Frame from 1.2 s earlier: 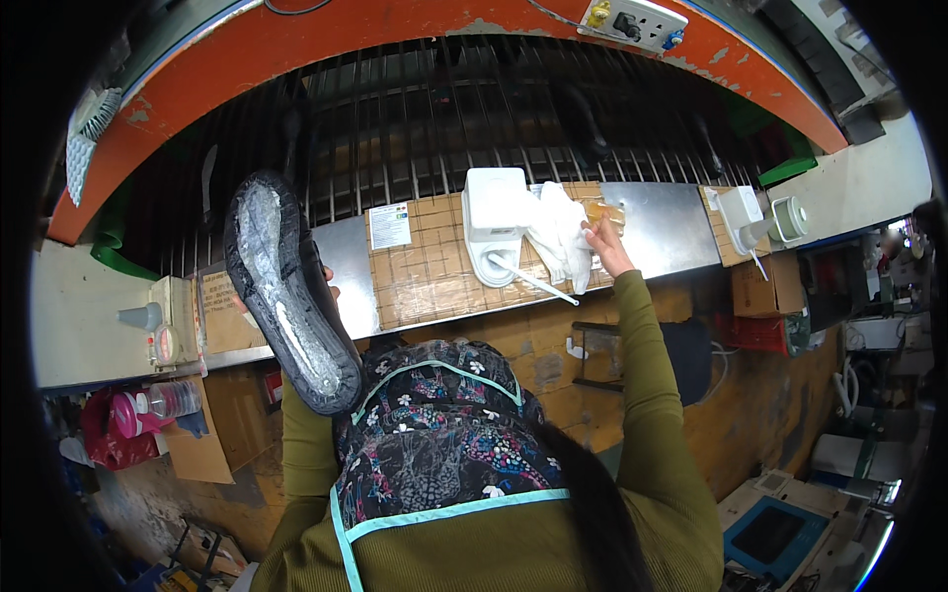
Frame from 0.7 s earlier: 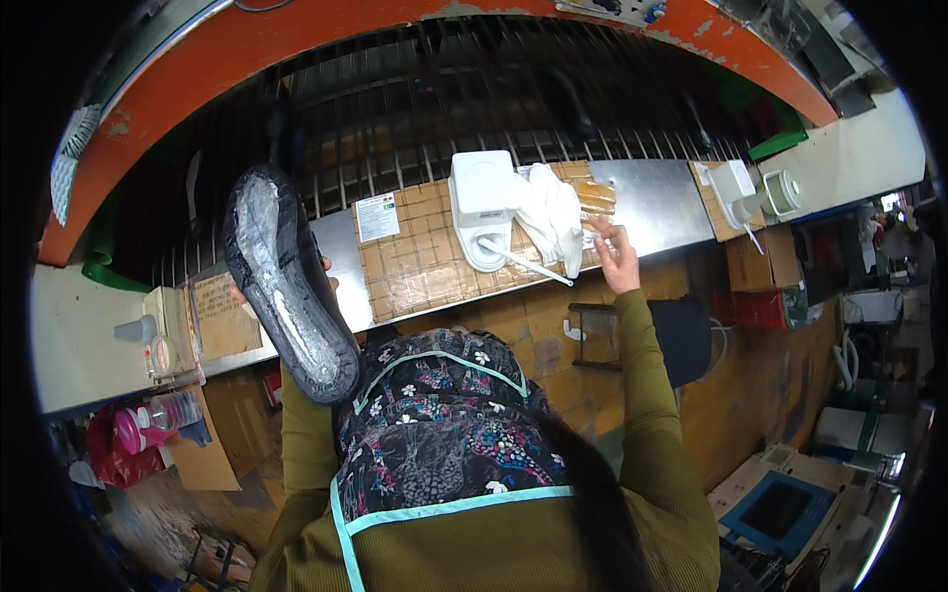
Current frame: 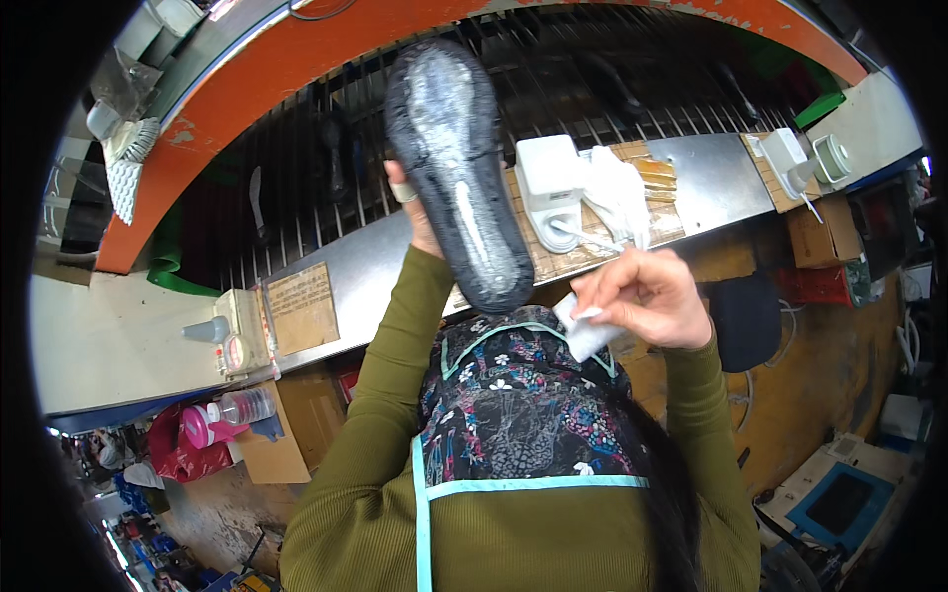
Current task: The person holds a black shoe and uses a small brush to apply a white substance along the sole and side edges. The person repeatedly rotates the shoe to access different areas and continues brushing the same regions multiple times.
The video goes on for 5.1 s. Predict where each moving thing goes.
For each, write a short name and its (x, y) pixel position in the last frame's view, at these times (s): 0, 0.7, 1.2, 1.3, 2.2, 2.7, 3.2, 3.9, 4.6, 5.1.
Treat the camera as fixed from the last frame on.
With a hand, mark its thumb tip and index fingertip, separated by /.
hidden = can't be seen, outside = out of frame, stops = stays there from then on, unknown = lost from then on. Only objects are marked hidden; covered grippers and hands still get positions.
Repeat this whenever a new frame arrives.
black shoe: (456, 170) (447, 199) (442, 193) (440, 191) (446, 198) (436, 208) (437, 219) (435, 207) (466, 199) (429, 198)
white sole filler pad: (587, 327) (454, 189) (451, 186) (443, 181) (437, 183) (432, 191) (432, 200) (431, 191) (464, 190) (429, 184)
small white-handled brush: (585, 238) (585, 238) (585, 238) (585, 238) (585, 238) (585, 238) (603, 242) (601, 242) (505, 123) (479, 210)
left hand: (368, 174)/(463, 141) (379, 211)/(457, 162) (380, 205)/(451, 163) (380, 194)/(449, 159) (379, 193)/(453, 159) (374, 200)/(449, 175) (376, 213)/(440, 194) (375, 202)/(447, 177) (402, 189)/(471, 170) (371, 201)/(438, 175)
right hand: (588, 304)/(594, 297) (431, 106)/(451, 93) (430, 109)/(455, 85) (446, 123)/(466, 94) (459, 247)/(466, 236) (496, 294)/(468, 271) (583, 246)/(592, 230) (602, 244)/(604, 253) (522, 144)/(525, 131) (498, 220)/(496, 203)

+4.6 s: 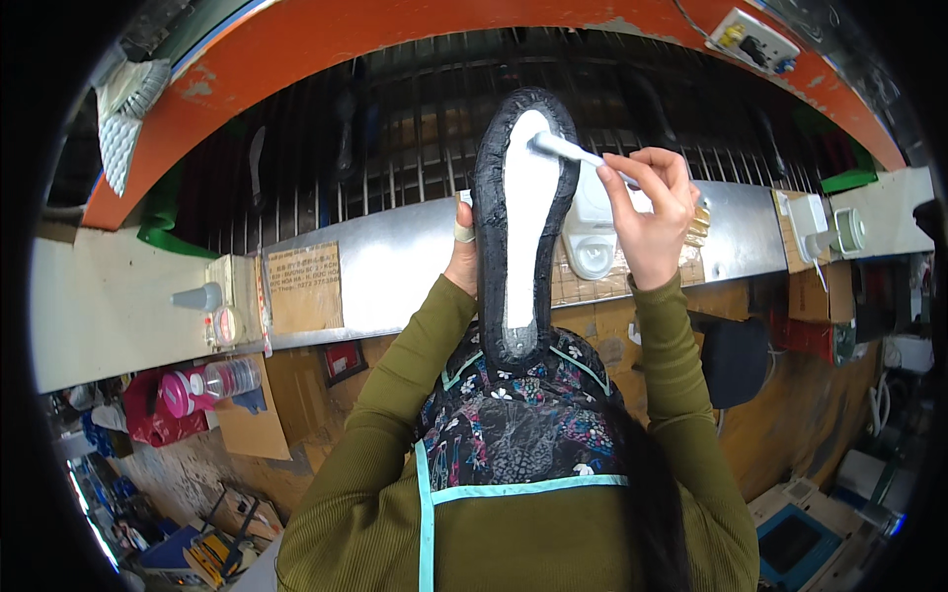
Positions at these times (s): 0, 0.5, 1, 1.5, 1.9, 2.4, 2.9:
black shoe: (523, 225) (484, 216) (476, 214) (478, 154) (497, 109) (516, 102) (516, 102)
white sole filler pad: (524, 216) (487, 201) (477, 205) (477, 135) (492, 93) (510, 89) (510, 89)
small white-handled brush: (587, 157) (540, 246) (538, 182) (648, 291) (672, 329) (630, 293) (634, 292)
left hand: (455, 200)/(522, 184) (415, 204)/(484, 180) (409, 212)/(472, 191) (452, 152)/(492, 154) (476, 137)/(495, 132) (439, 159)/(461, 167) (551, 310)/(552, 317)
right hand: (595, 182)/(602, 170) (555, 257)/(557, 240) (549, 197)/(558, 184) (646, 304)/(645, 299) (666, 346)/(664, 343) (611, 287)/(613, 280) (647, 331)/(662, 319)

